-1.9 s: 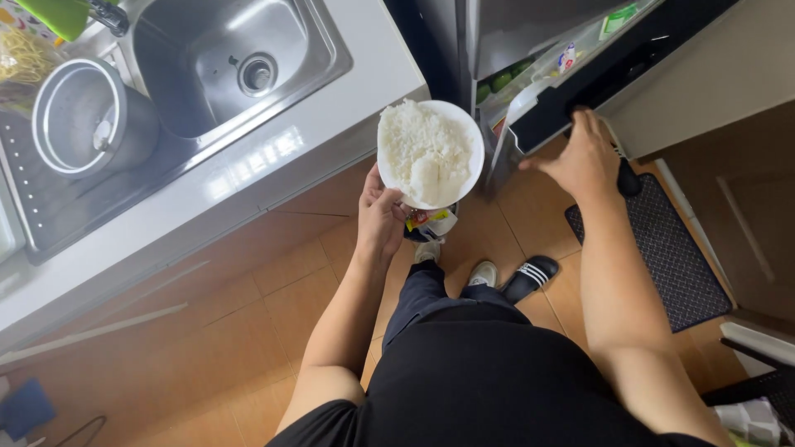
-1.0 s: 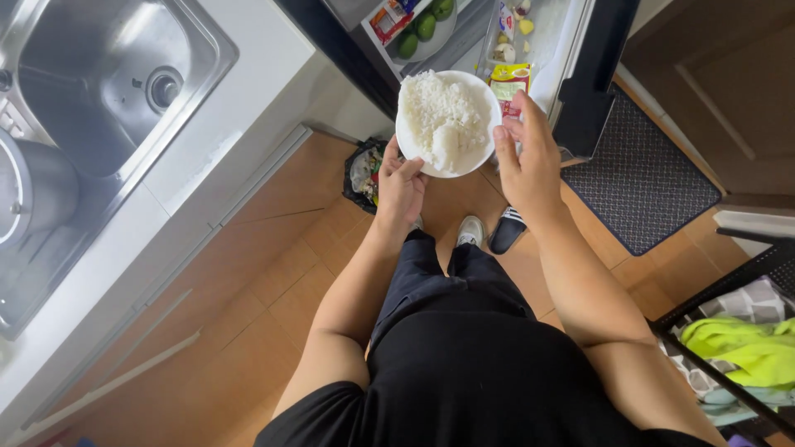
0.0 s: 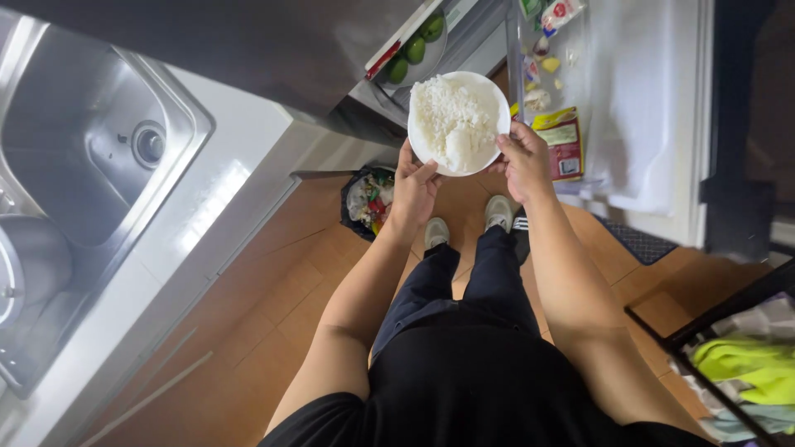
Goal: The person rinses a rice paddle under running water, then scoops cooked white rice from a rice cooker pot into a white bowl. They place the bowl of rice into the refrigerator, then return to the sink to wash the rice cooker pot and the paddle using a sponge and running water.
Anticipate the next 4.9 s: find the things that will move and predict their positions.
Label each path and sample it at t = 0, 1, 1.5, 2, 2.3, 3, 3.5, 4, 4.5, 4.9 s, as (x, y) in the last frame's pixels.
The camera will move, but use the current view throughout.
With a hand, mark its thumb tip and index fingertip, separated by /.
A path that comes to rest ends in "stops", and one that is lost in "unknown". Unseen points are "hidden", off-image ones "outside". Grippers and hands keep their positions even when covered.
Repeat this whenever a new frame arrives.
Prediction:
white bowl of cooked rice: (458, 123) (395, 9) outside outside outside outside outside hidden hidden hidden
refrigerator door: (646, 118) (646, 118) (646, 118) (646, 118) (646, 118) (646, 118) (646, 118) (646, 118) outside outside
left hand: (435, 158)/(422, 128) (369, 61)/(370, 50) (279, 33)/(278, 32) outside outside outside outside outside (361, 35)/(366, 34) (302, 94)/(304, 89)
right hand: (501, 133)/(496, 125) (433, 37)/(430, 31) outside outside outside outside outside outside (414, 38)/outside (352, 81)/(360, 38)

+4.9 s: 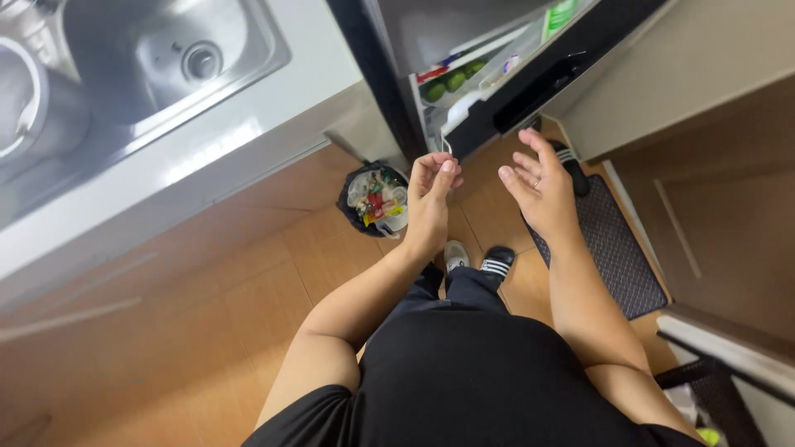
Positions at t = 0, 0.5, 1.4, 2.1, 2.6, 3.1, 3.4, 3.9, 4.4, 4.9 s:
refrigerator door: (537, 72) (445, 119) hidden hidden hidden hidden hidden hidden hidden hidden
metal rice cooker pot: (30, 106) (30, 106) (30, 106) outside outside outside outside outside stops
white rice paddle with pink floral handle: (25, 122) (25, 122) (25, 122) outside outside outside outside outside outside outside
left hand: (447, 164)/(448, 159) (290, 203)/(294, 199) (18, 184)/(59, 189) (74, 55)/(64, 50) (144, 41)/(144, 34) (195, 15)/(179, 9) (206, 11)/(182, 3) outside outside outside
right hand: (503, 171)/(524, 133) (323, 208)/(315, 176) (22, 100)/(5, 91) (113, 21)/(101, 18) (186, 23)/outside outside outside outside outside outside

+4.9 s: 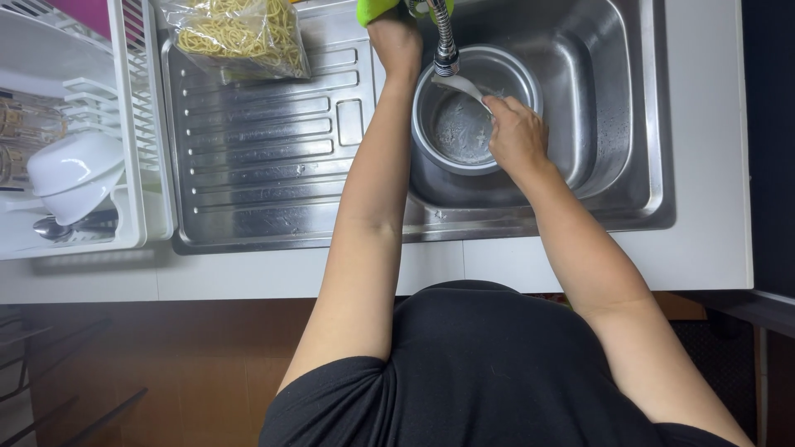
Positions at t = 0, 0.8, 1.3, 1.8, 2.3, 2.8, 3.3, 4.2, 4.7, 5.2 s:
white rice paddle with pink floral handle: (472, 91) (454, 92) (451, 95) (449, 100) (446, 98) (446, 96) (444, 93) (458, 96) (455, 116) (463, 115)
left hand: (405, 16)/(404, 11) (407, 11)/outside (406, 4)/outside (411, 3)/outside (410, 3)/outside (411, 6)/outside outside (459, 79)/(466, 78) (455, 106)/(451, 100) (461, 127)/(456, 101)
right hand: (496, 119)/(484, 99) (478, 116)/(466, 104) (470, 101)/(460, 93) (465, 99)/(462, 97) (461, 96)/(460, 97) (463, 96)/(460, 93) (462, 93)/(459, 94) (470, 114)/(476, 97) outside outside

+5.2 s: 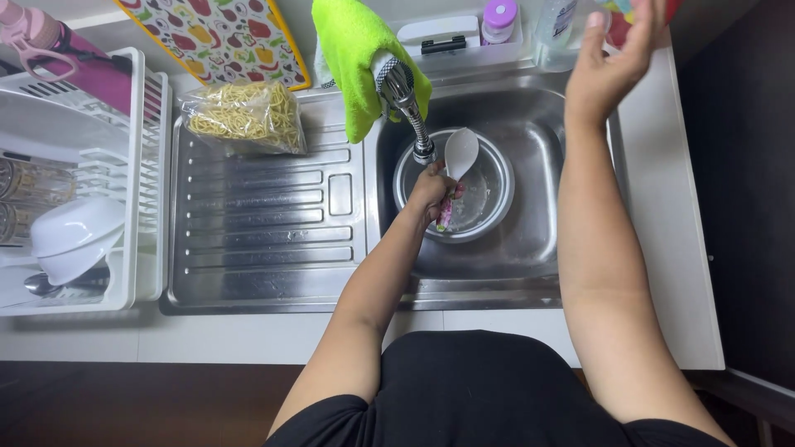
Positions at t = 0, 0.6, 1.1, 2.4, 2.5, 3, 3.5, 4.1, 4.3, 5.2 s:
white rice paddle with pink floral handle: (455, 171) (468, 147) (435, 171) (436, 175) (436, 175) (436, 175) (446, 171) (453, 183) (453, 187) (440, 181)
yellow and green sponge: (617, 15) (437, 166) (466, 144) (443, 155) (447, 154) (446, 167) (466, 164) (475, 159) (470, 163) (444, 166)
left hand: (454, 182)/(451, 161) (444, 169)/(453, 177) (441, 177)/(437, 165) (437, 190)/(440, 183) (434, 197)/(442, 189) (440, 186)/(431, 163) (446, 188)/(443, 162) (457, 192)/(458, 173) (455, 200)/(459, 189) (434, 184)/(425, 162)
right hand: (596, 20)/outside (429, 177)/(435, 150) (448, 143)/(474, 115) (427, 160)/(449, 137) (434, 159)/(457, 131) (444, 161)/(455, 141) (455, 156)/(481, 142) (467, 164)/(486, 136) (458, 164)/(474, 151) (445, 164)/(461, 140)

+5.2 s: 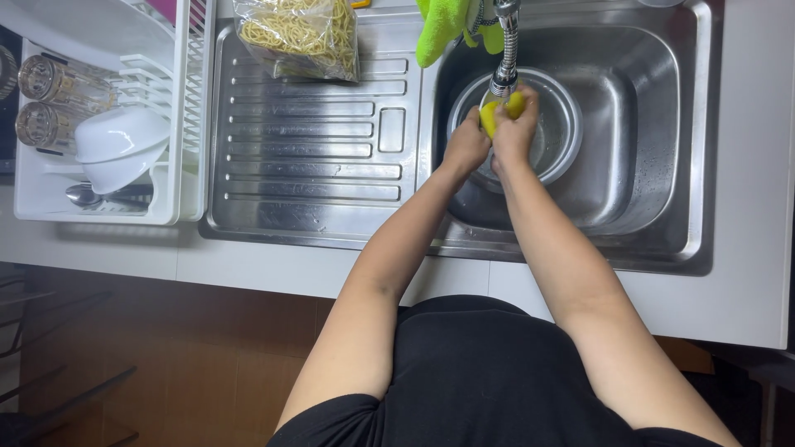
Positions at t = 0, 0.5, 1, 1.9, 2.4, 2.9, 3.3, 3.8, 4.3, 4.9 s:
metal rice cooker pot: (515, 128) (515, 128) (515, 128) (515, 128) (515, 128) (515, 128) (515, 128) (513, 138) (519, 147) (522, 152)
white rice paddle with pink floral handle: (491, 129) (483, 125) (504, 104) (525, 94) (541, 79) (494, 117) (395, 103) (388, 128) stops
yellow and green sponge: (499, 112) (495, 104) (503, 132) (521, 151) (532, 123) (499, 159) (487, 163) (512, 152) (474, 133) (474, 149)
left hand: (487, 131)/(478, 105) (483, 139)/(469, 116) (487, 138)/(486, 95) (513, 106)/(508, 90) (519, 102)/(520, 100) (479, 135)/(476, 137) (388, 121)/(389, 124) (465, 141)/(456, 111) (461, 163)/(451, 122) (466, 161)/(455, 125)
right hand: (501, 109)/(523, 83) (501, 101)/(512, 76) (518, 99)/(497, 103) (531, 101)/(523, 109) (551, 69)/(547, 69) (501, 113)/(507, 122) (470, 146)/(490, 134) (512, 148)/(519, 135) (487, 118)/(498, 110) (482, 153)/(477, 145)

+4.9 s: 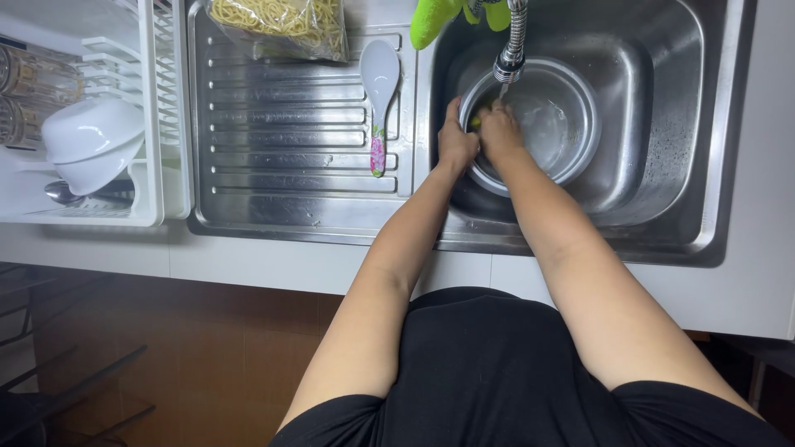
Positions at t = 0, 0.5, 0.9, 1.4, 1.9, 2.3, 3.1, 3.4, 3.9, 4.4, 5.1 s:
metal rice cooker pot: (529, 127) (530, 126) (534, 129) (535, 129) (537, 121) (540, 121) (568, 116) (563, 116) (549, 85) (532, 110) (529, 122)
yellow and green sponge: (478, 120) (486, 129) (494, 114) (520, 176) (528, 123) (507, 115) (545, 133) (544, 125) (542, 110) (540, 91) (509, 92)
left hand: (469, 135)/(457, 95) (472, 133)/(461, 93) (472, 135)/(465, 94) (474, 132)/(465, 94) (477, 132)/(463, 92) (480, 129)/(468, 90) (508, 114)/(514, 63) (504, 114)/(519, 61) (522, 125)/(557, 97) (479, 124)/(479, 75) (472, 134)/(477, 83)
right hand: (487, 124)/(481, 115) (494, 143)/(485, 135) (506, 122)/(499, 111) (519, 151)/(526, 129) (535, 125)/(534, 104) (495, 141)/(502, 109) (542, 150)/(549, 123) (507, 153)/(507, 151) (528, 111)/(514, 105) (531, 95)/(537, 86) (497, 118)/(495, 95)

